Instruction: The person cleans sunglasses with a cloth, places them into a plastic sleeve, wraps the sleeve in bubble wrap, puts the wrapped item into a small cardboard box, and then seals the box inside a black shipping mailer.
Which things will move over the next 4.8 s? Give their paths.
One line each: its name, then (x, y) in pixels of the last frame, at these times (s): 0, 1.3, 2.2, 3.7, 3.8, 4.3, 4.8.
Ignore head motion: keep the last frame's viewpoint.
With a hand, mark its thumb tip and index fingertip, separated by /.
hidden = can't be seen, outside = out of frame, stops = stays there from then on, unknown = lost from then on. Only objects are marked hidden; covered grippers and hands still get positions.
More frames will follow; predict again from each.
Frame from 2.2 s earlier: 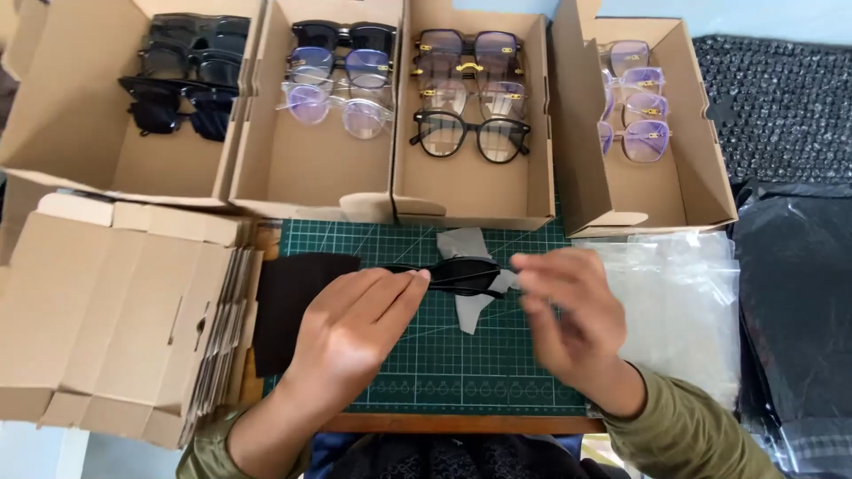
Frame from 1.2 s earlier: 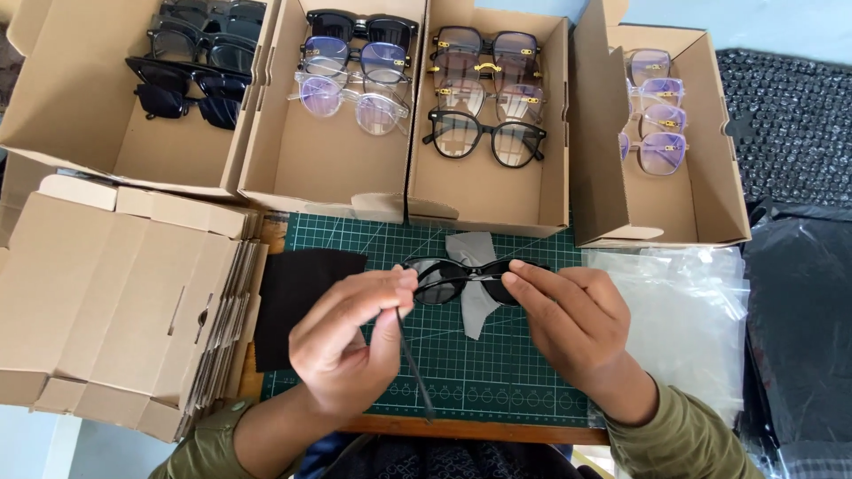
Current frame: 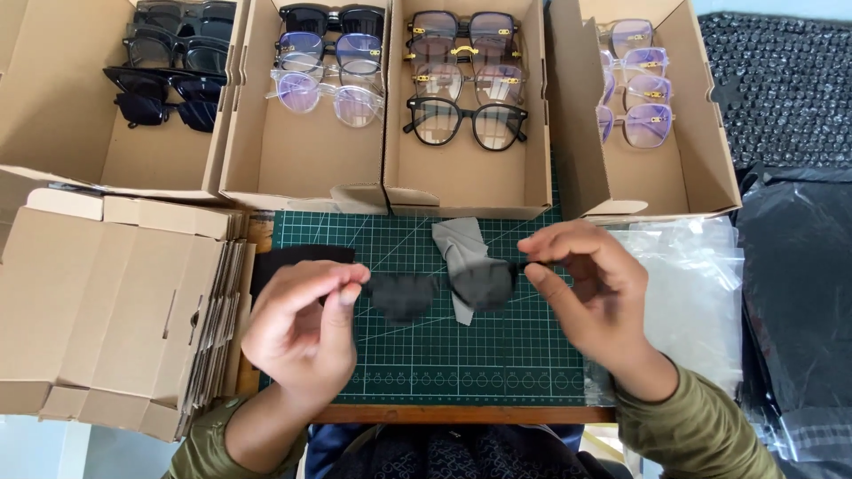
black cat-eye sunglasses: (445, 283) (453, 282) (455, 260) (425, 358) (433, 349) (459, 327) (444, 277)
left hand: (348, 286)/(342, 276) (372, 259)/(370, 224) (371, 274)/(382, 272) (316, 262)/(351, 202) (335, 260)/(338, 193) (346, 311)/(350, 228) (337, 246)/(363, 221)
right hand: (532, 267)/(544, 261) (536, 254)/(531, 251) (556, 247)/(582, 239) (535, 328)/(532, 343) (548, 300)/(542, 315) (549, 270)/(531, 239) (533, 256)/(510, 235)

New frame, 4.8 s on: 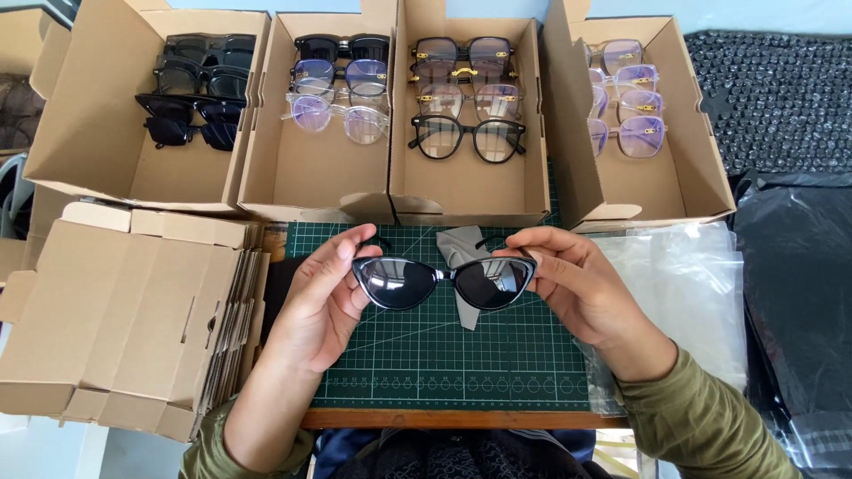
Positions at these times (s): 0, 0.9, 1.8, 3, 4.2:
black cat-eye sunglasses: (446, 278) (496, 347) (446, 246) (461, 253) (454, 245)
left hand: (345, 249)/(370, 227) (385, 332)/(405, 284) (379, 279)/(366, 252) (437, 326)/(416, 360) (393, 250)/(389, 238)
right hand: (530, 256)/(508, 237) (576, 265)/(567, 227) (542, 245)/(548, 233) (493, 335)/(502, 323) (577, 252)/(551, 239)

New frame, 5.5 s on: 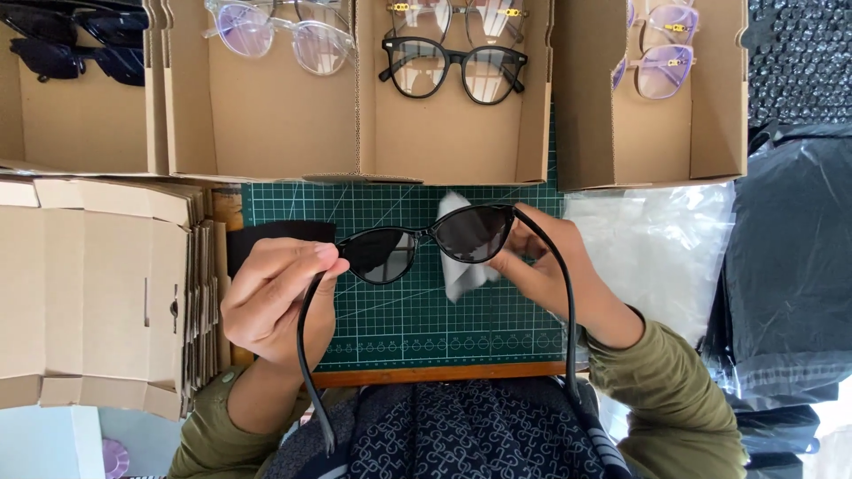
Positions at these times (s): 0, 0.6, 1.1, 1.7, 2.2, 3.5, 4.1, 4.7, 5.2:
black cat-eye sunglasses: (425, 239) (425, 254) (427, 255) (425, 258) (425, 261) (483, 277) (494, 272) (479, 259) (495, 281)
light grey cleaning cloth: (465, 259) (467, 276) (477, 281) (522, 300) (516, 273) (520, 238) (513, 262) (510, 237) (519, 269)
left hand: (348, 255)/(333, 256) (346, 265)/(336, 265) (351, 268)/(338, 271) (346, 273)/(336, 275) (345, 275)/(335, 276) (422, 329)/(437, 338) (429, 334)/(432, 330) (426, 329)/(424, 327) (435, 344)/(435, 342)
right hand: (483, 247)/(497, 251) (489, 268)/(489, 220) (483, 246)/(483, 248) (540, 240)/(570, 277) (545, 230)/(540, 223) (554, 224)/(596, 182) (512, 245)/(577, 232) (531, 255)/(579, 220) (521, 258)/(585, 246)

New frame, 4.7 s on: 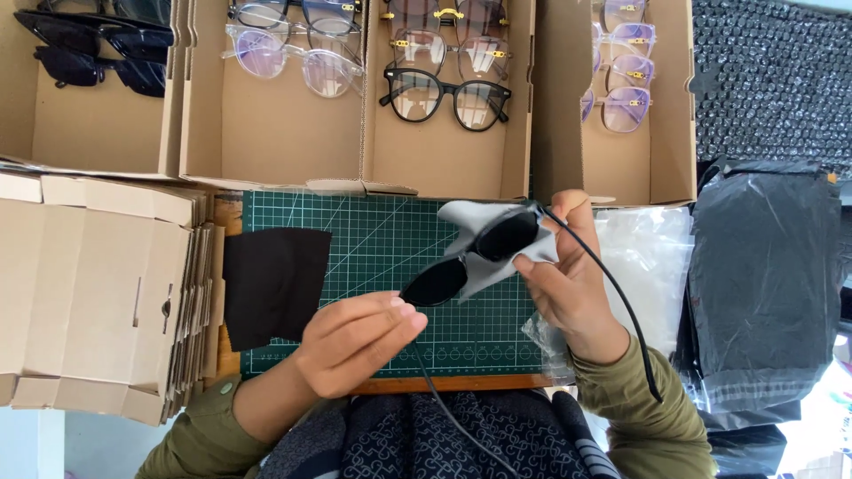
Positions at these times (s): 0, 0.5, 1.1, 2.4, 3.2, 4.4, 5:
black cat-eye sunglasses: (470, 255) (484, 276) (477, 267) (482, 270) (477, 269) (480, 274) (488, 276)
light grey cleaning cloth: (497, 245) (504, 274) (494, 246) (512, 260) (492, 267) (526, 254) (519, 269)
left hand: (420, 321)/(419, 316) (427, 336)/(429, 330) (423, 335)/(423, 322) (417, 323)/(420, 314) (410, 322)/(416, 316) (419, 325)/(422, 323) (424, 330)/(427, 328)
right hand: (516, 256)/(557, 225) (507, 258)/(563, 249) (519, 258)/(513, 250) (499, 260)/(547, 205) (487, 267)/(513, 207) (528, 251)/(564, 208) (508, 264)/(546, 213)

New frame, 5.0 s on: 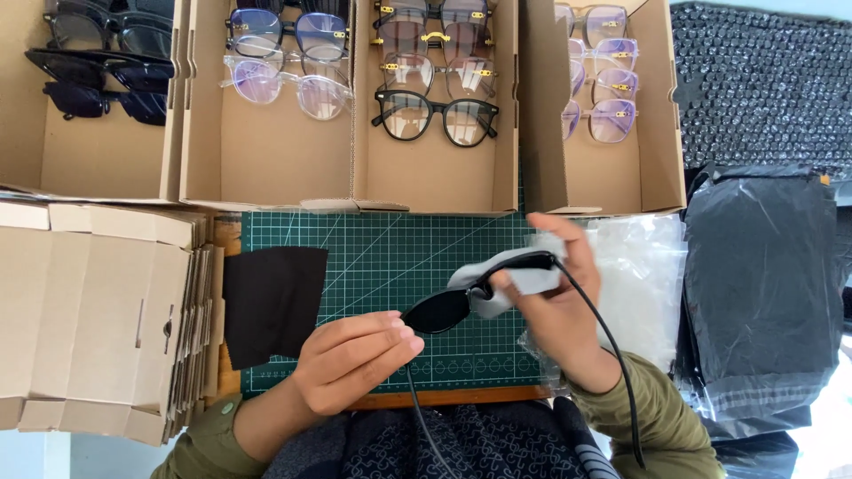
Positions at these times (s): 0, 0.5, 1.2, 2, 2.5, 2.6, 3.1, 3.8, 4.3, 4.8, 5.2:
black cat-eye sunglasses: (475, 287) (476, 287) (478, 288) (441, 254) (446, 264) (448, 265) (447, 286) (484, 314) (479, 309) stops
light grey cleaning cloth: (507, 279) (516, 265) (514, 269) (487, 269) (461, 295) (466, 297) (472, 298) (465, 318) (469, 306) (459, 315) (458, 310)
left hand: (415, 342)/(417, 340) (422, 343)/(424, 341) (426, 350)/(427, 344) (404, 341)/(403, 333) (404, 339)/(420, 346) (400, 347)/(416, 348) (426, 369)/(440, 367) (441, 386)/(455, 385) (441, 378)/(451, 379) (437, 375)/(449, 373) (432, 384)/(449, 378)
right hand: (496, 275)/(532, 224) (520, 262)/(553, 214) (510, 265)/(544, 218) (502, 282)/(514, 194) (476, 307)/(484, 222) (479, 304)/(486, 221) (473, 318)/(508, 230) (442, 330)/(488, 251) (465, 304)/(509, 237) (441, 331)/(477, 249) (451, 315)/(485, 247)

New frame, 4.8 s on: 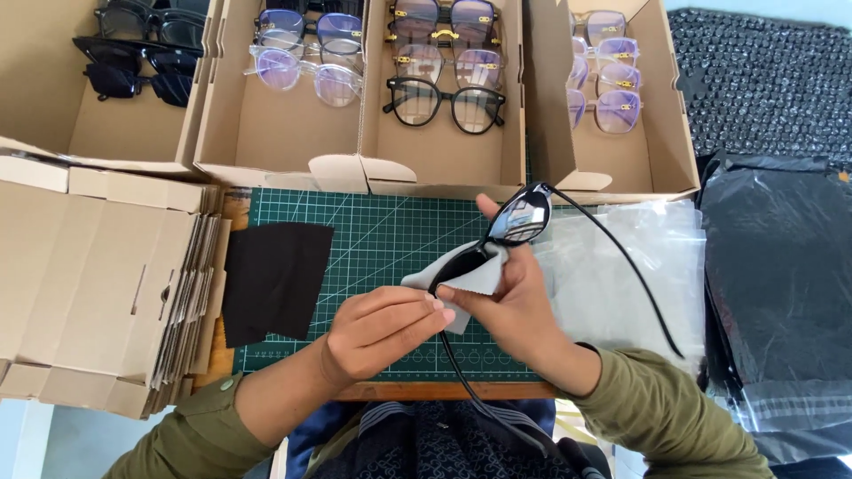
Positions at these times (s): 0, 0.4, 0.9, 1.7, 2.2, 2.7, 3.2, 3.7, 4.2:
right hand: (444, 295)/(482, 210) (455, 279)/(491, 212) (456, 277)/(490, 208) (455, 272)/(482, 204) (439, 295)/(461, 221) (462, 265)/(495, 210) (450, 289)/(476, 216) (458, 274)/(484, 221) (457, 281)/(477, 230)

